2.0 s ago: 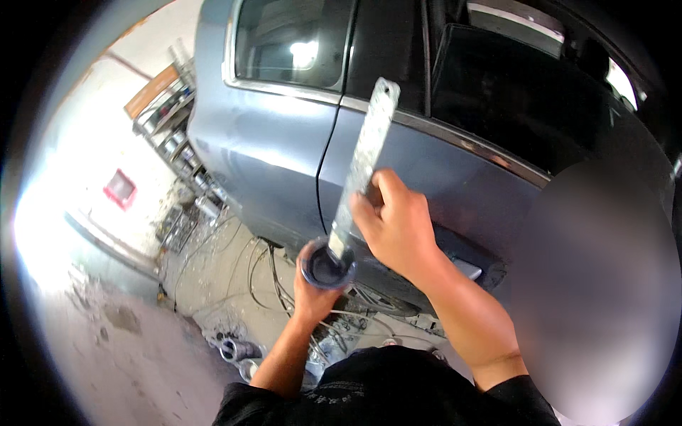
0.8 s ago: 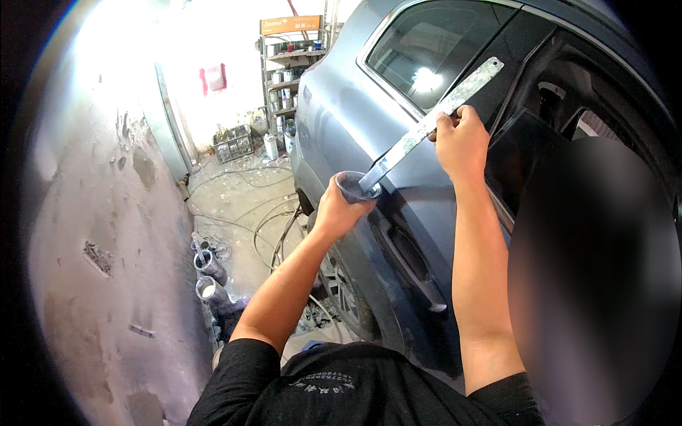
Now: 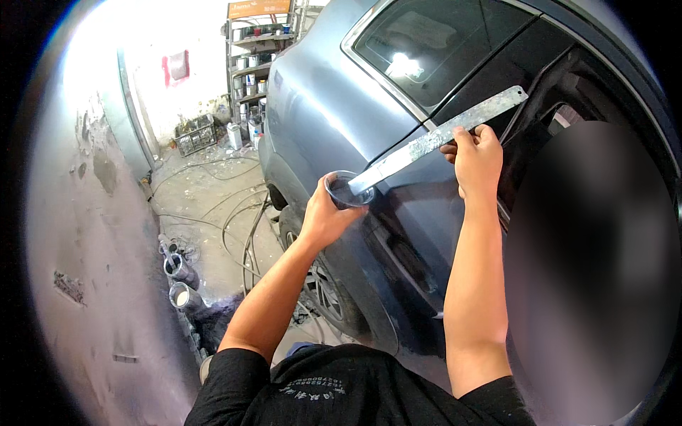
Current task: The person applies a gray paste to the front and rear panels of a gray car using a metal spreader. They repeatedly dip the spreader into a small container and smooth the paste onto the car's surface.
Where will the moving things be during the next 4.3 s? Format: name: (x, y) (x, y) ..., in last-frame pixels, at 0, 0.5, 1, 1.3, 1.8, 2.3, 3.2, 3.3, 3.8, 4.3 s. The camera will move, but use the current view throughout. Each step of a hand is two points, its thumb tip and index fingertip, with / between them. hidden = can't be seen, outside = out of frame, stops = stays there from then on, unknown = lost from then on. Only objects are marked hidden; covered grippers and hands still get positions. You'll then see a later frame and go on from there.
small clear cup of gray paint: (348, 191) (354, 199) (358, 204) (357, 199) (357, 200) (353, 213) outside outside outside outside
long flat metal spreader stick: (438, 138) (436, 145) (437, 186) (441, 193) (440, 195) (452, 201) outside outside hidden hidden
left hand: (363, 208)/(337, 175) (361, 218)/(342, 178) (360, 223)/(345, 178) (361, 218)/(348, 175) (359, 219)/(347, 175) (357, 235)/(347, 183) outside outside outside outside
right hand: (459, 127)/(459, 132) (436, 150)/(440, 156) (462, 180)/(464, 182) (480, 192)/(480, 193) (480, 197)/(479, 195) (475, 204)/(478, 200) outside outside unknown

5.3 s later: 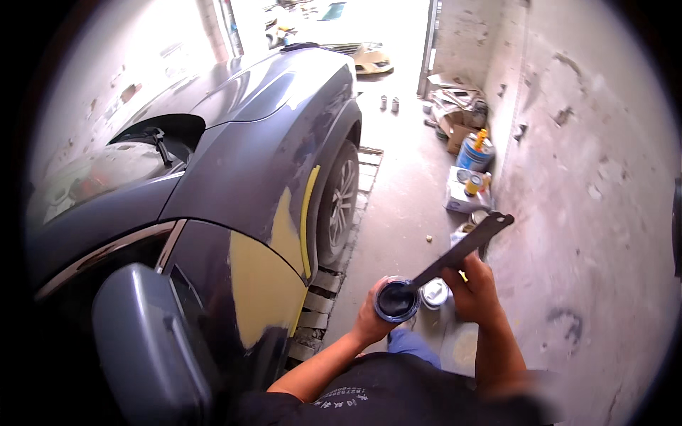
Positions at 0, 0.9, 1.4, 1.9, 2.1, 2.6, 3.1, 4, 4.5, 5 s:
small clear cup of gray paint: (396, 300) (397, 123) (393, 92) (395, 82) (389, 81) (376, 73) (365, 70) (357, 72) (370, 70) (372, 67)
long flat metal spreader stick: (456, 253) (416, 79) (401, 65) (404, 54) (394, 42) (375, 42) (368, 47) (355, 62) (355, 44) (351, 63)
left hand: (408, 313)/(387, 279) (407, 130)/(388, 112) (402, 98)/(384, 85) (404, 84)/(387, 77) (396, 85)/(379, 76) (382, 77)/(365, 68) (371, 72)/(355, 67) (363, 73)/(350, 71) (374, 73)/(360, 67) (376, 70)/(366, 65)
right hand: (445, 273)/(445, 262) (414, 86)/(414, 83) (402, 69)/(399, 66) (401, 57)/(399, 54) (394, 50)/(391, 48) (376, 47)/(375, 45) (369, 45)/(368, 46) (359, 55)/(359, 56) (364, 48)/(361, 47) (362, 61)/(359, 61)

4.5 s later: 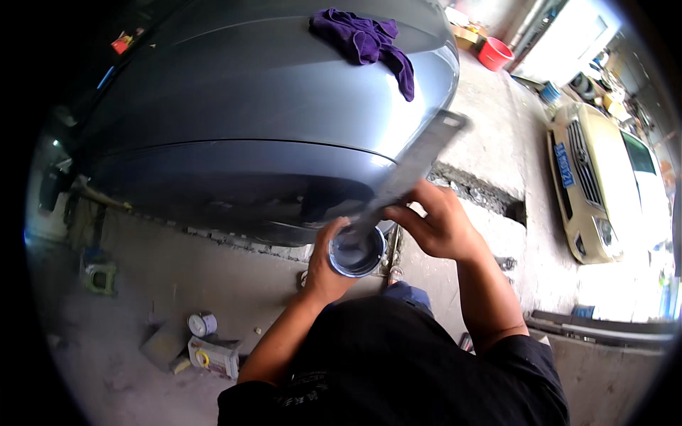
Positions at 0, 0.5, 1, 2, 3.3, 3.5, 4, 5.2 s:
small clear cup of gray paint: (357, 250) (385, 253) (384, 235) (362, 211) (369, 206) (368, 207) (369, 207) (500, 214)
long flat metal spreader stick: (408, 174) (292, 191) (305, 169) (303, 148) (292, 174) (291, 181) (292, 178) (514, 142)
left hand: (365, 261)/(339, 219) (402, 263)/(367, 234) (413, 256)/(367, 216) (283, 120)/(283, 133) (250, 157)/(255, 161) (249, 162)/(254, 166) (251, 160)/(254, 160) (517, 148)/(514, 145)
right hand: (393, 214)/(393, 201) (422, 217)/(421, 210) (378, 254)/(382, 210) (358, 234)/(373, 195) (365, 233)/(377, 192) (365, 231)/(377, 191) (367, 231)/(377, 190) (497, 228)/(502, 196)

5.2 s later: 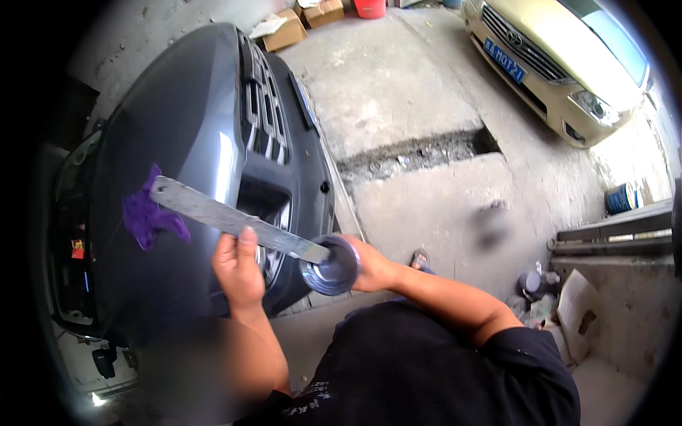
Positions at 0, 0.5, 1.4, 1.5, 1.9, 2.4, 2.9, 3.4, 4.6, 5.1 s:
small clear cup of gray paint: (330, 265) (432, 121) outside outside outside outside outside (216, 16) (154, 73) (145, 79)
long flat metal spreader stick: (241, 224) (378, 46) outside outside outside outside outside (190, 31) (139, 90) (134, 92)
left hand: (244, 231)/(251, 219) (369, 62)/(373, 62) outside/(349, 3) outside outside outside outside (222, 12)/(211, 19) (153, 71)/(152, 78) (148, 77)/(143, 81)
right hand: (334, 283)/(324, 243) (417, 136)/(418, 104) (379, 0)/outside outside outside outside outside (267, 16)/(267, 17) (189, 66)/(190, 65) (144, 96)/(144, 98)

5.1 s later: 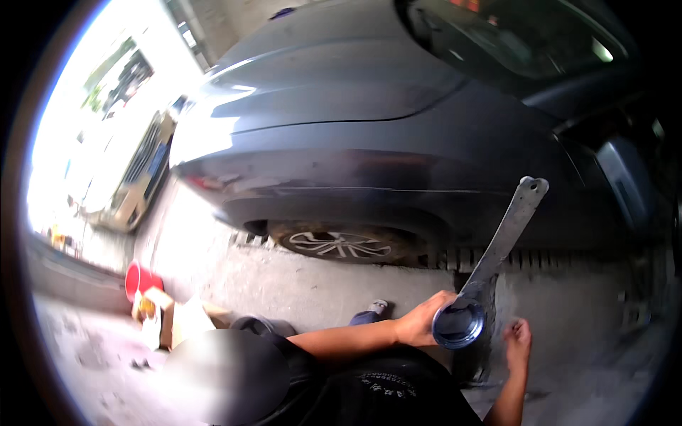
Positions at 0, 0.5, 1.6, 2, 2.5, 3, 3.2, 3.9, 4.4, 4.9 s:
small clear cup of gray paint: (458, 324) (328, 279) (191, 209) (183, 196) (182, 186) (183, 186) (182, 185) (201, 209) (296, 290) (475, 330)
long flat metal spreader stick: (501, 245) (317, 201) (188, 168) (192, 174) (196, 168) (198, 169) (197, 168) (187, 189) (285, 223) (507, 257)
left hand: (448, 341)/(461, 300) (326, 294)/(326, 256) (197, 215)/(189, 195) (188, 204)/(179, 185) (186, 194)/(178, 177) (186, 195)/(180, 177) (187, 193)/(179, 176) (205, 222)/(201, 194) (296, 307)/(325, 285) (460, 340)/(495, 328)
right hand: (504, 331)/(507, 325) (309, 231)/(314, 217) (183, 180)/(187, 177) (192, 167)/(196, 166) (196, 160)/(199, 159) (198, 162)/(201, 159) (198, 162)/(202, 160) (180, 197)/(186, 192) (284, 258)/(296, 245) (451, 391)/(456, 391)

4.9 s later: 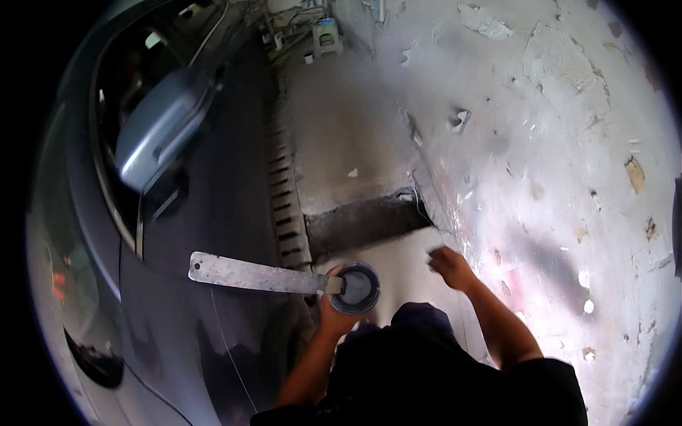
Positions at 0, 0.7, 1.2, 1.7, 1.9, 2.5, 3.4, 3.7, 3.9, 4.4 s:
small clear cup of gray paint: (354, 289) (316, 103) (298, 59) (293, 36) (291, 28) (275, 20) (269, 11) stops
long flat metal spreader stick: (266, 278) (255, 103) (259, 62) (263, 36) (263, 29) (253, 22) (254, 11) (252, 12) (250, 11) (260, 13)
left hand: (370, 301)/(347, 266) (335, 112)/(312, 94) (308, 60)/(295, 56) (300, 35)/(289, 35) (299, 28)/(288, 27) (281, 20)/(273, 19) (274, 12)/(267, 10) (268, 11)/(265, 11) stops
right hand: (430, 266)/(430, 259) (432, 157)/(432, 157) (406, 137)/(406, 138) (376, 97)/(376, 98) (371, 85)/(372, 87) (345, 59)/(344, 60) (310, 22)/(313, 22) (311, 30)/(312, 31) (311, 28)/(312, 28) (309, 5)/(311, 5)

